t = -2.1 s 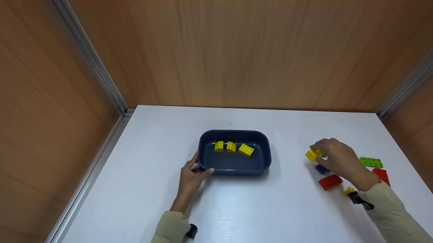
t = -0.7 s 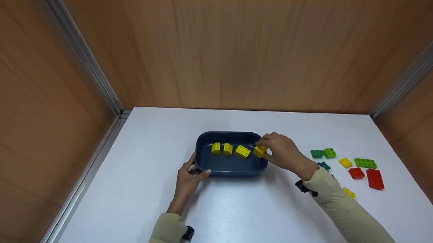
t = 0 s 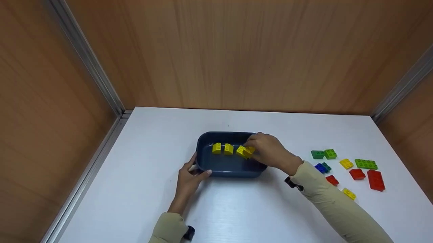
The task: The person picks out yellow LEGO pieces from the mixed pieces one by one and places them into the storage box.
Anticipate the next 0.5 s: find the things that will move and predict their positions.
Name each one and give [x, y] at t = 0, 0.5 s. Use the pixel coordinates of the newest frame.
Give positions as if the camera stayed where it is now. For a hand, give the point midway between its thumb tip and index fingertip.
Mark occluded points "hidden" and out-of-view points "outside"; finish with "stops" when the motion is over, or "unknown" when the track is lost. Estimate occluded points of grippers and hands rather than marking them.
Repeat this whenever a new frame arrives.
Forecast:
yellow LEGO brick: [248, 152] [237, 153]
right hand: [244, 151] [233, 153]

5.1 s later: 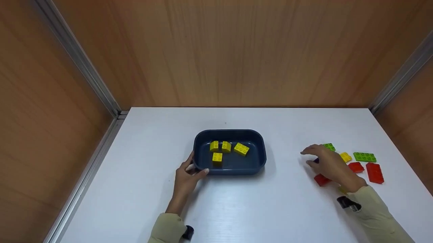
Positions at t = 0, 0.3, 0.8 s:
right hand: [301, 159] [310, 159] [324, 157]

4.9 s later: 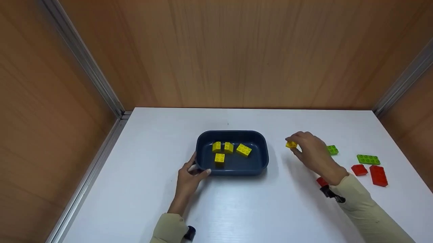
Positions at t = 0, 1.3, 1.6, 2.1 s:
small flat yellow LEGO piece: [292, 144] [250, 148] [245, 149] [239, 152]
right hand: [286, 146] [245, 150] [241, 152] [234, 153]

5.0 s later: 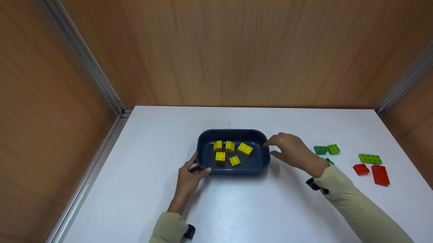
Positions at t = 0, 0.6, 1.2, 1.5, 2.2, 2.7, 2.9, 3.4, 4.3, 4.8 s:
right hand: [265, 151] [303, 158] [328, 172] [335, 177] [349, 187] [349, 192] [350, 193] [349, 192] [348, 192] [345, 187]

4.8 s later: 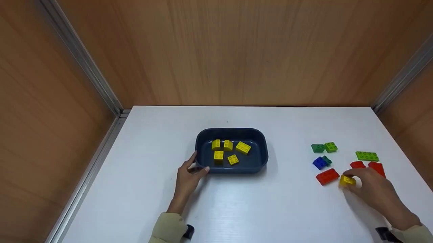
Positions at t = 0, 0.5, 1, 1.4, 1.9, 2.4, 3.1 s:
yellow LEGO brick: [347, 181] [328, 167] [305, 161] [294, 158] [283, 154] [270, 145] [252, 144]
right hand: [342, 184] [322, 170] [301, 162] [289, 160] [278, 156] [265, 147] [247, 146]

